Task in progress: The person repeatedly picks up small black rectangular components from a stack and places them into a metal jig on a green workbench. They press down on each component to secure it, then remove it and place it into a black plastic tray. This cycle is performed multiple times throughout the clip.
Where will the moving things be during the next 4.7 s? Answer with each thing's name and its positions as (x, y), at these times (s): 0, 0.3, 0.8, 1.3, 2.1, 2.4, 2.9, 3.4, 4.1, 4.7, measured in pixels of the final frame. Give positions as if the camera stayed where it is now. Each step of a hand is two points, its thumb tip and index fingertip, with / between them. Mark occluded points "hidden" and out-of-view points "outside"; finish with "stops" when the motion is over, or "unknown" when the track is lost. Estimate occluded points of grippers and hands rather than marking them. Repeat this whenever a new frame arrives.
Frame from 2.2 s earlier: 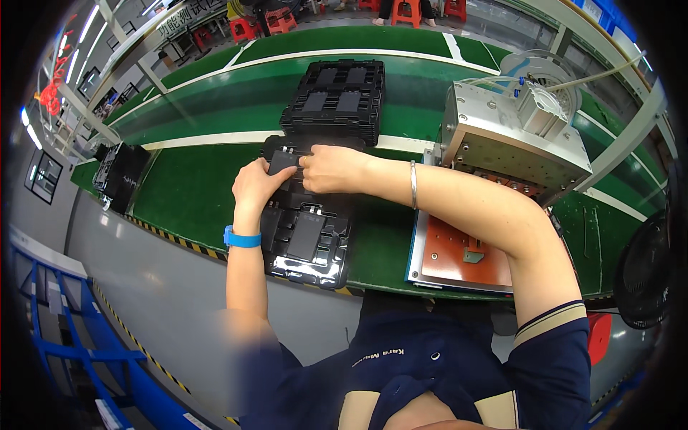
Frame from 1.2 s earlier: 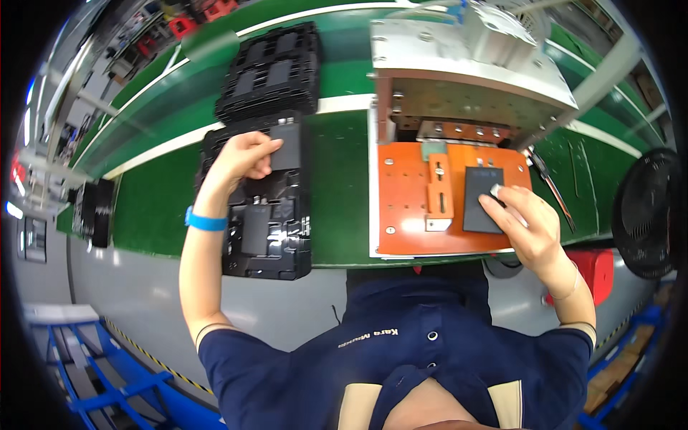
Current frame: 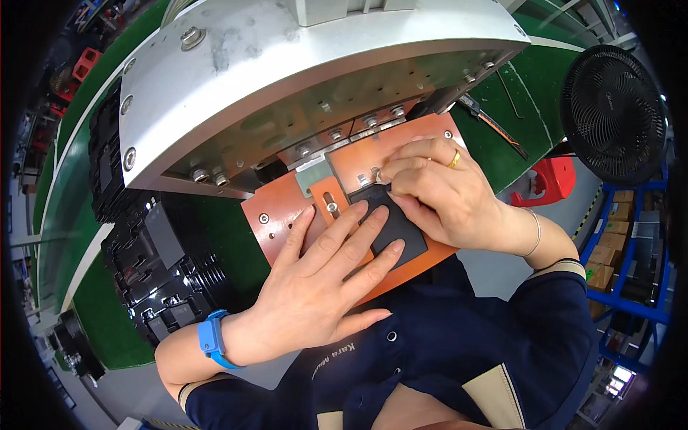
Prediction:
black rectangular battery cell with metal tabs: (388, 224) (385, 220) (387, 224) (382, 223) (378, 208) (367, 187) (368, 193) (367, 193) (374, 219) (373, 200)
left hand: (382, 319)/(395, 251) (382, 317)/(393, 248) (381, 317)/(392, 250) (379, 316)/(388, 251) (381, 321)/(383, 246) (378, 307)/(375, 228) (379, 307)/(378, 234) (376, 309)/(379, 237) (377, 312)/(376, 246) (375, 306)/(377, 243)
right hand: (397, 197)/(392, 183) (397, 188)/(384, 168) (399, 187)/(369, 179) (412, 181)/(400, 170) (414, 253)/(406, 219) (399, 229)/(394, 198) stops

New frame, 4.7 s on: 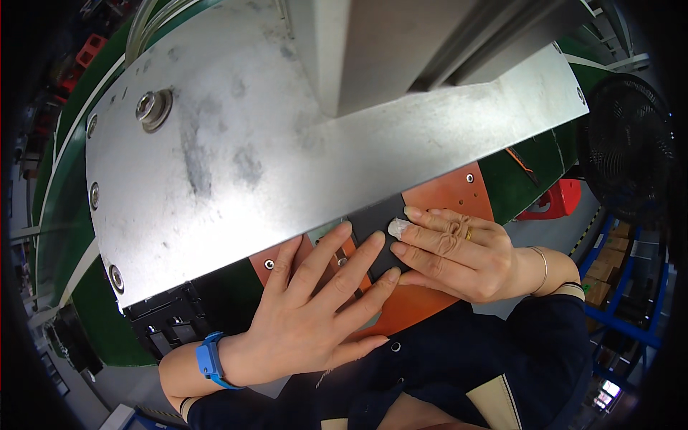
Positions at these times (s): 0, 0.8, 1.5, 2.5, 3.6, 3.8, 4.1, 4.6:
black rectangular battery cell with metal tabs: (164, 269) (164, 269) (164, 269) (242, 338) (398, 265) stops
black rectangular battery cell with metal tabs: (382, 231) (386, 215) (225, 292) (130, 293) stops
left hand: (378, 342)/(384, 284) (382, 340)/(394, 271) (216, 325)/(210, 310) (98, 290)/(89, 283) (390, 355)/(415, 297) (389, 355)/(415, 296) (390, 353)/(413, 294) (391, 358)/(405, 294)
right hand: (406, 272)/(405, 244) (453, 261)/(426, 175) (297, 343)/(264, 326) (278, 325)/(248, 323) (410, 230)/(402, 218) (413, 239)/(411, 232) (414, 226)/(399, 213) (412, 256)/(394, 234)

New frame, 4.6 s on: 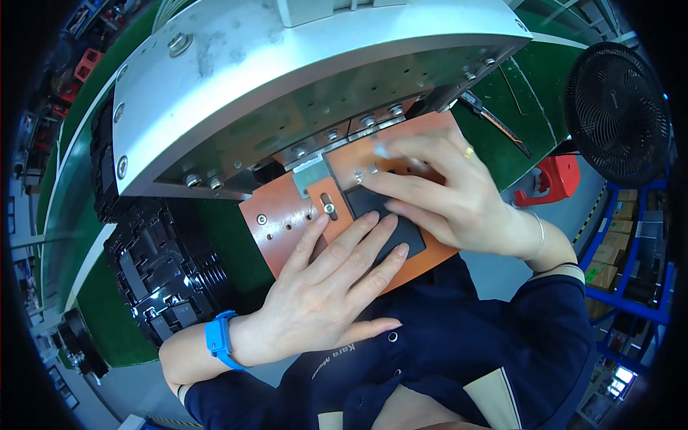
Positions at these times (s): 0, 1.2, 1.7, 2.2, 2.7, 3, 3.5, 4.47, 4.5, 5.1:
black rectangular battery cell with metal tabs: (385, 220) (364, 186) (364, 186) (366, 185) (383, 188) (385, 289) (294, 234) (277, 243) stops
digital caliper: (491, 119) (491, 119) (491, 119) (491, 119) (491, 119) (491, 119) (482, 110) (434, 182) (431, 182) (425, 183)
left hand: (391, 326)/(398, 252) (385, 315)/(384, 227) (382, 304)/(384, 228) (375, 295)/(376, 225) (369, 283)/(372, 245) (325, 260)/(377, 293) (311, 242)/(323, 224) (287, 246)/(298, 210) (287, 247)/(298, 210) (295, 250)/(291, 209)
right hand: (401, 211)/(379, 185) (393, 229)/(391, 200) (394, 227)/(392, 200) (421, 245)/(388, 174) (411, 194)/(404, 138) (443, 283)/(429, 281) (492, 121)/(491, 100) (433, 197)/(447, 141) (431, 198)/(444, 142) (423, 199)/(435, 145)

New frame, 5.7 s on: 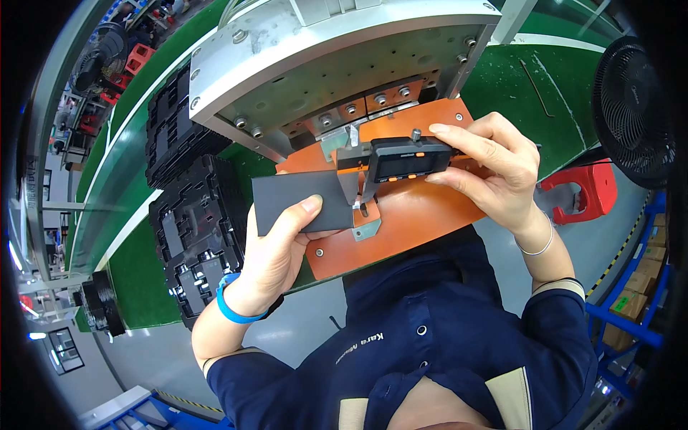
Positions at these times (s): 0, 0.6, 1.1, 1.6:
black rectangular battery cell with metal tabs: (302, 202) (302, 200) (254, 186) (192, 220)
digital caliper: (426, 158) (421, 158) (529, 116) (511, 107)
left hand: (308, 198)/(312, 177) (310, 193)/(326, 179) (260, 183)/(256, 168) (209, 234)/(194, 210)
right hand: (433, 177)/(433, 123) (433, 180)/(432, 125) (517, 139)/(536, 101) (512, 119)/(519, 105)

